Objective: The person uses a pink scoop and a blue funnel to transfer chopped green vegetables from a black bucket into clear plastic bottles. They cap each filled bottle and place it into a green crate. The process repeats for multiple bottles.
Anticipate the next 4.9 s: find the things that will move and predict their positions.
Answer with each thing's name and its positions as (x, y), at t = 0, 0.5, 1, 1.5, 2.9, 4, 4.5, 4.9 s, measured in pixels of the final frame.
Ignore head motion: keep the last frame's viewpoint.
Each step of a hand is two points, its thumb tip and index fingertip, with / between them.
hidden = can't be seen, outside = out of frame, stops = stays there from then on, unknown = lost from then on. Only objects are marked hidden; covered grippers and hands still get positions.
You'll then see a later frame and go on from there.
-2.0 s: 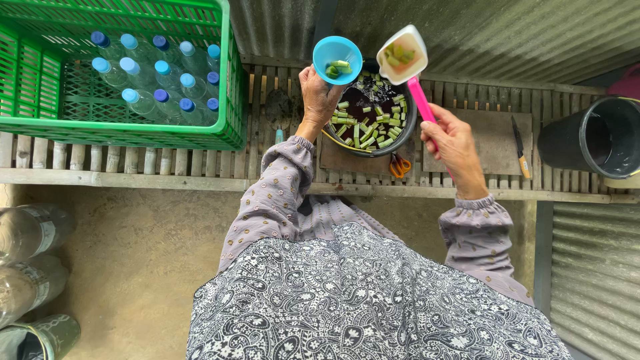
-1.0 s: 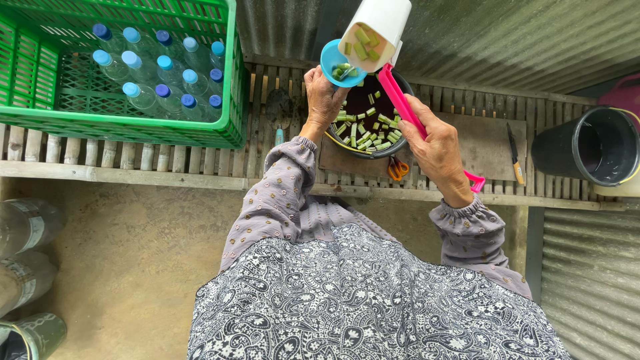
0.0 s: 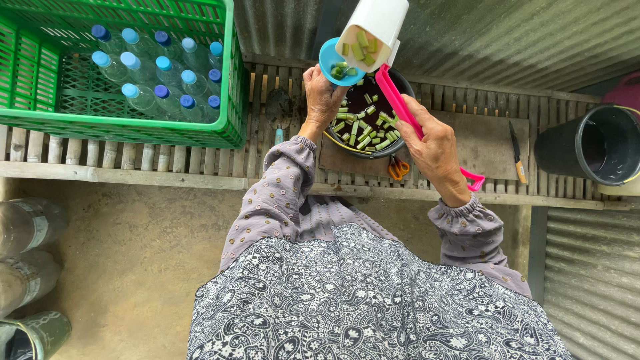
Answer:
white scoop with pink handle: (380, 58) (380, 59) (379, 58) (381, 58) (381, 60) (361, 60) (386, 67) (369, 115)
blue funnel: (339, 65) (339, 65) (338, 65) (340, 65) (340, 66) (329, 68) (323, 61) (316, 61)
left hand: (354, 79)/(346, 73) (354, 79)/(346, 73) (354, 78)/(346, 73) (355, 79)/(347, 74) (354, 79)/(347, 74) (346, 78)/(339, 71) (336, 77)/(329, 71) (329, 77)/(323, 71)
right hand: (397, 124)/(405, 95) (397, 123)/(404, 95) (398, 124)/(404, 96) (398, 125)/(406, 97) (397, 128)/(405, 101) (386, 127)/(387, 100) (395, 124)/(399, 101) (384, 141)/(379, 135)

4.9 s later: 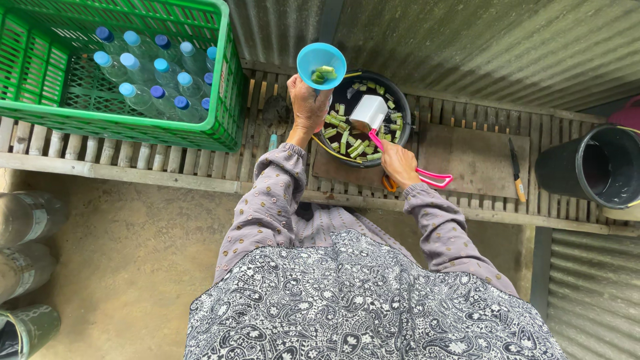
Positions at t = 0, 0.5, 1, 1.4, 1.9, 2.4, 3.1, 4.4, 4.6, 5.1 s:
white scoop with pink handle: (372, 122) (388, 100) (383, 51) (361, 53) (359, 54) (358, 56) (360, 56) stops
right hand: (386, 148)/(381, 142) (408, 142)/(406, 126) (412, 121)/(412, 91) (391, 119)/(393, 89) (388, 121)/(390, 92) (385, 123)/(390, 92) stops

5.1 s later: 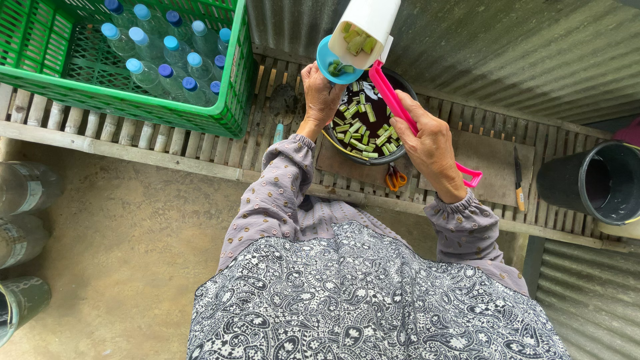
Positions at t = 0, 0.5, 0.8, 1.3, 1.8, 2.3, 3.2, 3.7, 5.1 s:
white scoop with pink handle: (373, 53) (373, 53) (373, 54) (372, 54) (371, 54) (369, 54) (380, 114) (390, 102) (373, 50)
right hand: (392, 121)/(398, 91) (393, 121)/(400, 90) (393, 120)/(401, 91) (391, 120)/(398, 92) (390, 122)/(397, 94) (392, 123)/(396, 94) (393, 144)/(392, 135) (405, 140)/(406, 125) (393, 117)/(400, 86)

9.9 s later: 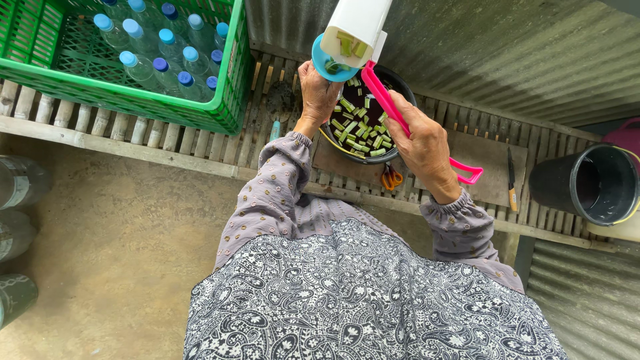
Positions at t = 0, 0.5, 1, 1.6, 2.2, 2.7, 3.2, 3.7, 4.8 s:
white scoop with pink handle: (365, 52) (373, 51) (376, 112) (394, 87) (374, 39) (367, 45) stops
right hand: (385, 121)/(392, 91) (393, 121)/(400, 93) (390, 142)/(388, 133) (411, 134)/(410, 118) (399, 111)/(402, 81) (390, 113)/(396, 84) stops

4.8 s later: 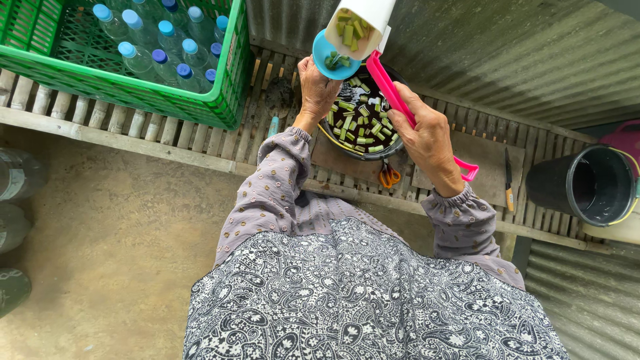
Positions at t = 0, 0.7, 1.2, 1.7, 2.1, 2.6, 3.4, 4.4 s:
white scoop with pink handle: (368, 43) (367, 44) (368, 44) (367, 46) (366, 46) (366, 46) (384, 49) (397, 86)
right hand: (390, 112)/(398, 82) (388, 114)/(395, 84) (389, 112)/(397, 82) (388, 114)/(397, 85) (387, 115)/(395, 84) (387, 115)/(394, 84) (400, 117)/(409, 89) (415, 135)/(414, 119)

